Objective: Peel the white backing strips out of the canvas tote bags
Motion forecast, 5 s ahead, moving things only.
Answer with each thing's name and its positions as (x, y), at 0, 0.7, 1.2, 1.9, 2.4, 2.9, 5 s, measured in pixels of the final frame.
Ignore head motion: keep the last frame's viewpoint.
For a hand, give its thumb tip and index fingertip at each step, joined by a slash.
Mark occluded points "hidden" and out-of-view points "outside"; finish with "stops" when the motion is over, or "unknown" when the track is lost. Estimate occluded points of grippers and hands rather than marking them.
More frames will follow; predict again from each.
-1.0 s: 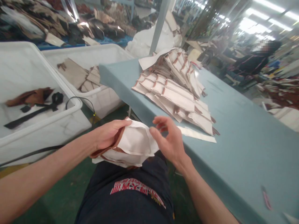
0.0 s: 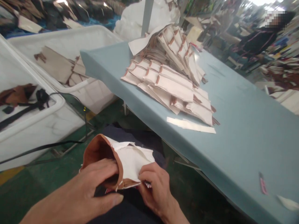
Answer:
white canvas tote bag with brown lining: (121, 163) (121, 165) (117, 174) (132, 151) (132, 151) (145, 174) hidden
right hand: (139, 177)/(137, 181) (134, 187)/(135, 192) (133, 197)/(136, 184) (140, 148)/(144, 147) (152, 158)/(156, 155) (170, 188)/(166, 179) (170, 136)/(166, 137)

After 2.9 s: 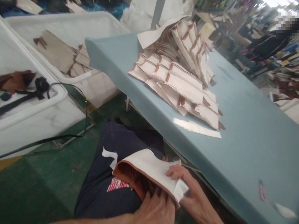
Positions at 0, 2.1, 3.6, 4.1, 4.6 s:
white canvas tote bag with brown lining: (185, 85) (185, 85) (185, 76) (270, 73) (203, 166)
right hand: (175, 191)/(172, 183) (177, 138)/(173, 139) (183, 76)/(184, 75) outside (234, 138)/(212, 141)

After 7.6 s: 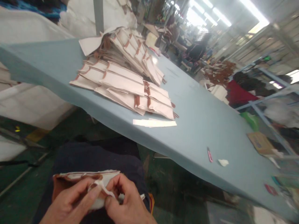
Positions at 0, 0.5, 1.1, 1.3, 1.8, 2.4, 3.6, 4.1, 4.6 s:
white canvas tote bag with brown lining: (91, 188) (110, 169) (117, 161) (117, 158) (131, 153) (128, 151) (134, 150) (127, 152) (122, 150)
white backing strip: (155, 123) (155, 123) (159, 122) (159, 122) (169, 121) (153, 121) stops
left hand: (102, 187)/(96, 195) (116, 161)/(115, 163) (125, 152)/(125, 160) (124, 141)/(123, 140) (144, 133)/(143, 130) (136, 130)/(134, 128) (144, 127)/(142, 131) (142, 126)/(137, 133) (135, 122)/(131, 132)
right hand: (103, 204)/(105, 196) (134, 132)/(138, 128) (138, 121)/(137, 124) (141, 119)/(140, 124) (163, 116)/(161, 121) (144, 114)/(144, 118) (147, 121)/(144, 124) (144, 121)/(141, 124) (141, 120)/(139, 124)

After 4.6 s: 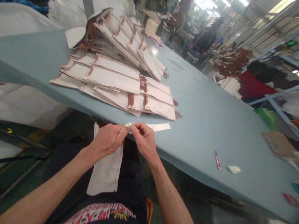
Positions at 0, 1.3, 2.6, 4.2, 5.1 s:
white canvas tote bag with brown lining: (107, 163) (109, 163) hidden (63, 193) (65, 204)
white backing strip: (148, 128) (146, 124) (226, 148) (84, 195) (70, 217)
left hand: (125, 128)/(120, 139) (118, 134)/(117, 129) unknown
right hand: (131, 126)/(129, 130) (169, 123)/(166, 126) (238, 140)/(232, 145) unknown

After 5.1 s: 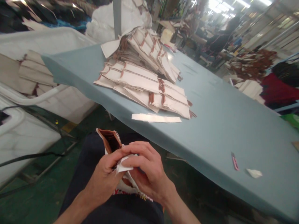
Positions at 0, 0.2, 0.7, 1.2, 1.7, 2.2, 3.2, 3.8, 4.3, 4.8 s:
white canvas tote bag with brown lining: (118, 159) (115, 160) (103, 166) (100, 164) (104, 164) (97, 171) (102, 169) (99, 171) stops
white backing strip: (125, 164) (121, 167) (117, 167) (119, 168) (116, 166) (110, 171) (112, 191) (109, 179) (108, 178) (110, 176)
left hand: (130, 162)/(136, 160) (125, 157)/(128, 148) (104, 171)/(100, 188) (110, 170)/(106, 181) (110, 154)/(117, 162) (105, 165)/(111, 170) (111, 161)/(111, 175) (109, 161)/(104, 182) (106, 162)/(102, 183) unknown
right hand: (128, 165)/(119, 170) (124, 169)/(113, 173) (122, 161)/(117, 164) (120, 161)/(118, 164) (116, 162)/(119, 166) (111, 169)/(116, 171) (113, 184)/(116, 188) (112, 167)/(114, 171) (109, 165)/(114, 169) (110, 165)/(114, 168)

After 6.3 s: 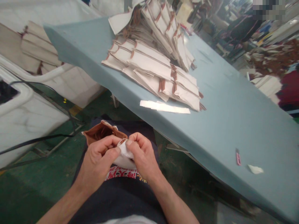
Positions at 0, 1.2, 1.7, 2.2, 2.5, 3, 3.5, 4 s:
white canvas tote bag with brown lining: (111, 144) (113, 145) (113, 146) (120, 159) (121, 159) (124, 154) (124, 157) (123, 155)
white backing strip: (124, 150) (120, 154) (120, 158) (126, 176) (125, 180) (133, 180) (135, 193) (134, 182)
left hand: (121, 147)/(125, 152) (119, 141)/(120, 151) (118, 143)/(118, 154) (118, 146)/(111, 159) (117, 143)/(110, 155) (123, 140)/(113, 156) (118, 142)/(116, 157) (119, 147)/(125, 153)
right hand: (124, 142)/(130, 147) (123, 141)/(127, 148) (118, 143)/(125, 148) (114, 156)/(123, 155) (115, 149)/(125, 153) (142, 128)/(133, 129) (110, 163)/(139, 160) (129, 149)/(135, 156)

